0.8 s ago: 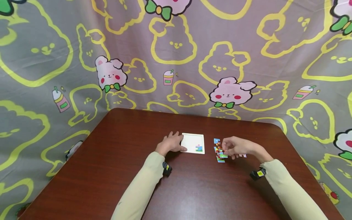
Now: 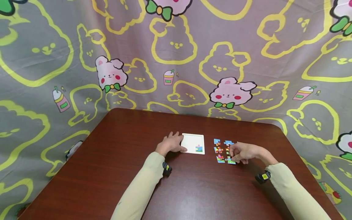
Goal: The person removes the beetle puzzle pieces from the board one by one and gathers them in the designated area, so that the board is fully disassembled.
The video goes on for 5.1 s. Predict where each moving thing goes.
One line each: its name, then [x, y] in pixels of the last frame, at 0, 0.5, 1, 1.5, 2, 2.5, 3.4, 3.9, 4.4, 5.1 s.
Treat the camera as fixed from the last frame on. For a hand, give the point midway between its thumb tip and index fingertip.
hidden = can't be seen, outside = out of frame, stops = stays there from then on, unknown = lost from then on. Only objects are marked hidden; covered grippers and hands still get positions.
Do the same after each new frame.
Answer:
blue, pink and green corner puzzle piece: [199, 148] [199, 148] [199, 148] [199, 148] [199, 148] [199, 149] [196, 149] [203, 149] [216, 147] [233, 156]
right hand: [233, 160] [232, 159] [216, 152] [203, 148] [200, 150] [200, 151] [198, 148] [205, 148] [218, 148] [233, 154]

